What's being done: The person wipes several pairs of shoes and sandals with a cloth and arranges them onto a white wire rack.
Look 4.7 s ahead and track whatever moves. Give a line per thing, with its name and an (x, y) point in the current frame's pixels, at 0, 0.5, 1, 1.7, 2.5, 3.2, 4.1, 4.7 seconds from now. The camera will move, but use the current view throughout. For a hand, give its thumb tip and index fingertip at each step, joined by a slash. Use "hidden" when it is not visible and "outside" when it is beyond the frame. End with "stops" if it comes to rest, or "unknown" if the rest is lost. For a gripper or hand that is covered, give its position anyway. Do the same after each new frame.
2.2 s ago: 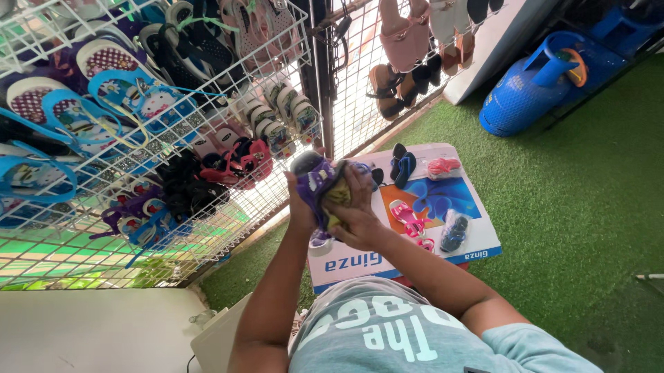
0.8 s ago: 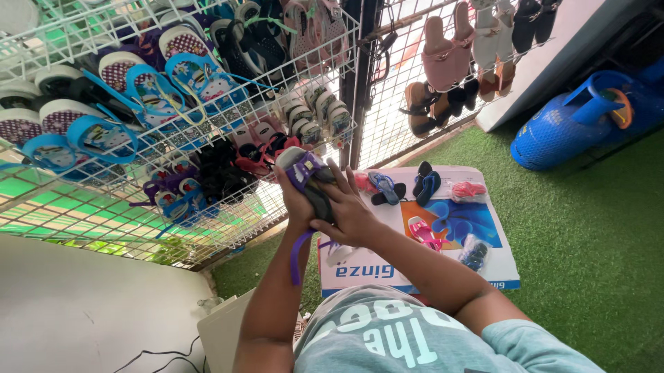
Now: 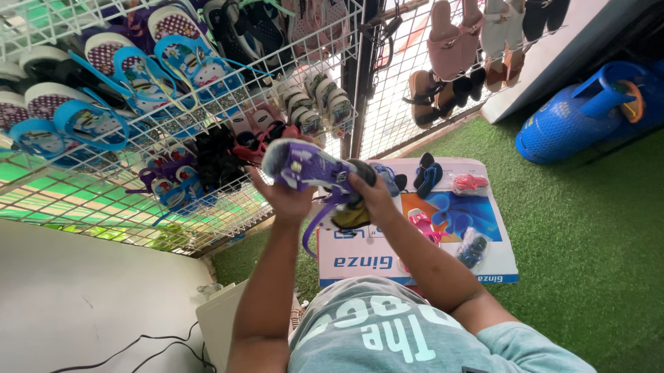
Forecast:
pair of purple sandals tied with green ribbon: (309, 171) (321, 200) (315, 191) (130, 123) outside outside outside outside
yellow and dark gray cloth: (353, 202) (373, 182) (381, 227) (381, 227) hidden hidden hidden hidden
left hand: (238, 165)/(283, 135) (313, 201)/(306, 194) (303, 192)/(303, 172) (101, 120)/(52, 80) outside outside outside outside
right hand: (352, 176)/(345, 170) (359, 170)/(357, 161) (342, 194)/(346, 145) (177, 124)/(91, 32) unknown

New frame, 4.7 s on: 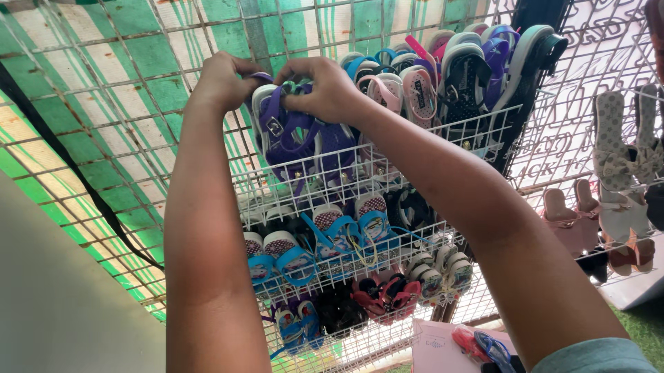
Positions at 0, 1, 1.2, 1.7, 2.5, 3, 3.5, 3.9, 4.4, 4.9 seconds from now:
purple sandals with white perforated soles: (259, 85) (268, 84) (266, 85) (263, 86) (263, 80) (268, 78) (271, 78) (272, 79) (276, 84) hidden
left hand: (261, 84)/(261, 72) (272, 118)/(259, 72) (276, 103)/(257, 75) (275, 107)/(254, 79) (261, 87)/(265, 74) (264, 89)/(263, 72) (254, 93)/(256, 78) (249, 97)/(247, 81) (277, 138)/(267, 122) (424, 311)/(416, 292)
right hand: (285, 103)/(281, 83) (317, 131)/(301, 89) (320, 128)/(308, 84) (308, 145)/(274, 84) (300, 131)/(269, 98) (302, 134)/(275, 96) (311, 153)/(277, 102) (325, 128)/(303, 81) (333, 159)/(335, 140) (423, 295)/(417, 287)

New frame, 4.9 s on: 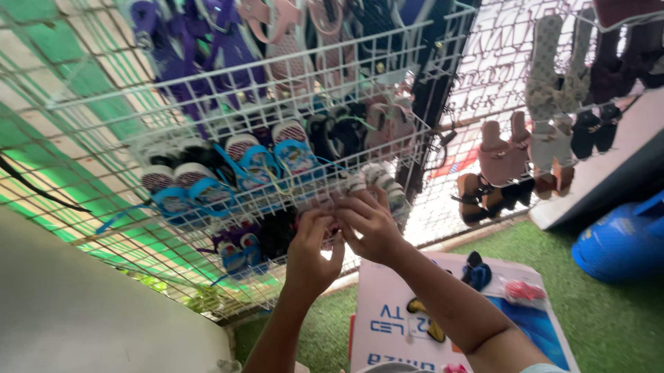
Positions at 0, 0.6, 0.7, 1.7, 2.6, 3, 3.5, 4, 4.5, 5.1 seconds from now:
yellow and dark gray cloth: (427, 318) (427, 318) (427, 318) (427, 318) (496, 260) (488, 263) (420, 261) (434, 272) (428, 275) (412, 300)
pair of bright pink sandals with white soles: (454, 369) (454, 369) (454, 369) (454, 369) (471, 350) (399, 305) (367, 288) (366, 275) (365, 266) (357, 271)
left hand: (341, 235)/(335, 218) (447, 293)/(444, 278) (451, 301)/(449, 288) (455, 367)/(452, 365) (431, 313)/(425, 311) (404, 294)/(402, 296) (365, 279)/(381, 281) (364, 279)/(375, 290) (373, 284)/(379, 299) (360, 294)/(374, 303)
right hand: (342, 221)/(335, 214) (449, 278)/(447, 275) (454, 287)/(452, 284) (445, 317)/(446, 303) (455, 317)/(456, 309) (438, 318)/(432, 297) (401, 288)/(393, 270) (397, 277)/(391, 266) (388, 263)/(381, 255) (381, 293)/(382, 261)

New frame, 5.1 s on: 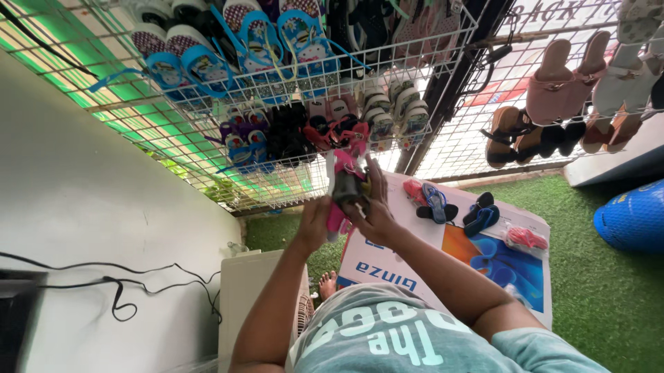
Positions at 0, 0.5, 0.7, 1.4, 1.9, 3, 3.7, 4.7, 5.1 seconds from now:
yellow and dark gray cloth: (351, 189) (343, 193) (345, 202) (329, 215) (326, 217) (330, 213) (346, 226) (347, 220) (363, 164)
pair of bright pink sandals with white soles: (340, 186) (334, 200) (336, 193) (305, 186) (295, 187) (305, 165) (299, 174) (294, 171) (334, 198)
left hand: (327, 199)/(341, 212) (323, 200)/(336, 210) (321, 198)/(332, 208) (292, 197)/(318, 190) (278, 198)/(301, 184) (299, 187)/(304, 174) (288, 188)/(299, 174) (274, 188)/(286, 167) (305, 203)/(328, 186)
right hand: (349, 202)/(357, 170) (343, 213)/(338, 207) (342, 226)/(338, 223) (339, 228)/(334, 215) (340, 237)/(335, 225) (329, 226)/(324, 208) (354, 239)/(342, 229) (355, 226)/(350, 207) (370, 170)/(356, 160)

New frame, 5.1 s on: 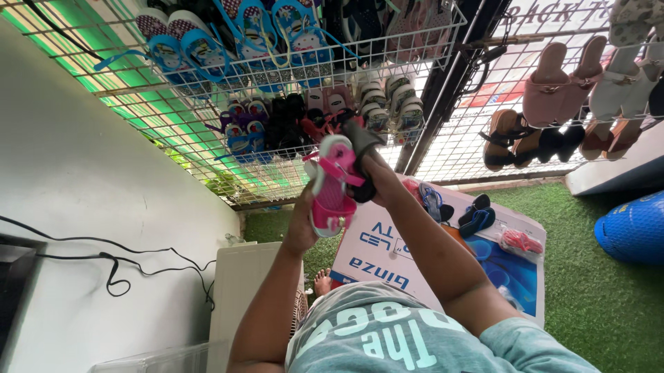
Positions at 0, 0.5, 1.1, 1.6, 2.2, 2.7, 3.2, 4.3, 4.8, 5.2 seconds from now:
yellow and dark gray cloth: (362, 155) (343, 168) (316, 195) (316, 193) (307, 196) (315, 226) (331, 184) (411, 248) stops
pair of bright pink sandals with white soles: (332, 186) (325, 211) (306, 185) (314, 191) (290, 185) (289, 177) (289, 164) (359, 184) (342, 213) (336, 186)
left hand: (302, 190)/(326, 174) (278, 186)/(302, 180) (285, 186)/(303, 181) (290, 192)/(313, 193) (265, 180)/(285, 181) (259, 184)/(288, 170) (264, 180)/(283, 162) (342, 153)/(356, 155) (363, 180)/(371, 178) (312, 208)/(314, 191)
right hand: (368, 161)/(356, 151) (337, 181)/(331, 178) (329, 203)/(332, 201) (321, 191)/(321, 186) (316, 208)/(308, 206) (318, 225)/(319, 214) (320, 196)/(313, 164) (396, 217)/(404, 205) (359, 203)/(352, 167) (353, 172)/(358, 160)

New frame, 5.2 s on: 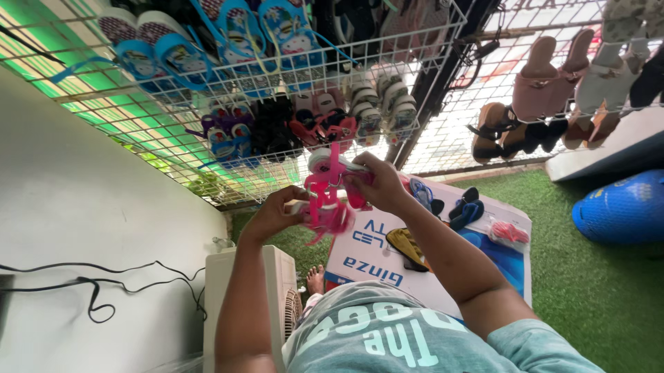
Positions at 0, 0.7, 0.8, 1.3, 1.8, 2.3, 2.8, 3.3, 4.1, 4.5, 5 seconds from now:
pair of bright pink sandals with white soles: (332, 195) outside outside outside outside outside outside outside outside outside outside
left hand: (309, 219)/(310, 200) outside outside outside outside outside outside outside outside outside outside
right hand: (349, 180)/(354, 168) outside outside outside outside outside outside outside outside outside outside

